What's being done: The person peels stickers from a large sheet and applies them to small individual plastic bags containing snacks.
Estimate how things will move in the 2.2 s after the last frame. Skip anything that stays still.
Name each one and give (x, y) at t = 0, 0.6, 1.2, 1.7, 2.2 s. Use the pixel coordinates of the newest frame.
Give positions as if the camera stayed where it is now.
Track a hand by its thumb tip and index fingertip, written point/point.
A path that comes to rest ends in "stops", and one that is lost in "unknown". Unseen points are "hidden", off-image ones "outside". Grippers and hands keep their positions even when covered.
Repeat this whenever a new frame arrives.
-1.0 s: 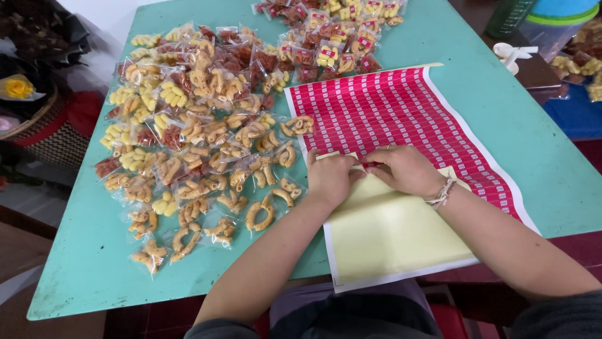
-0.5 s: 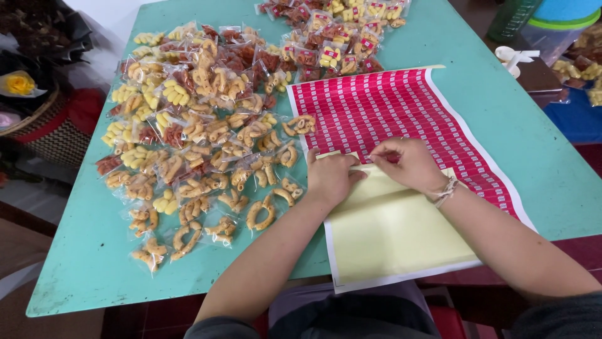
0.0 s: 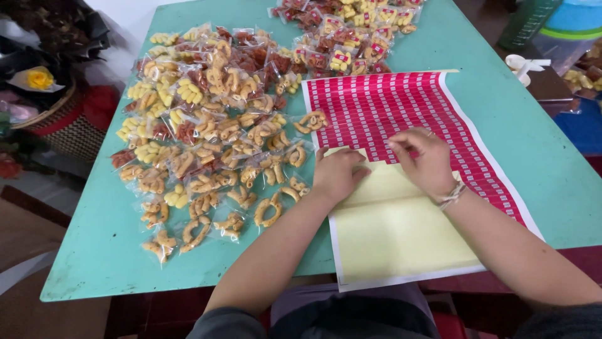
small red sticker: (388, 141) (374, 154) (369, 157) (376, 150) (375, 144)
left hand: (368, 170)/(366, 160) (368, 158)/(367, 154) (362, 159)/(362, 156) (258, 98)/(250, 86) (198, 106)/(169, 92)
right hand: (393, 145)/(390, 139) (378, 164)/(375, 160) (379, 155)/(379, 152) (381, 153)/(382, 146) (380, 156)/(379, 142)

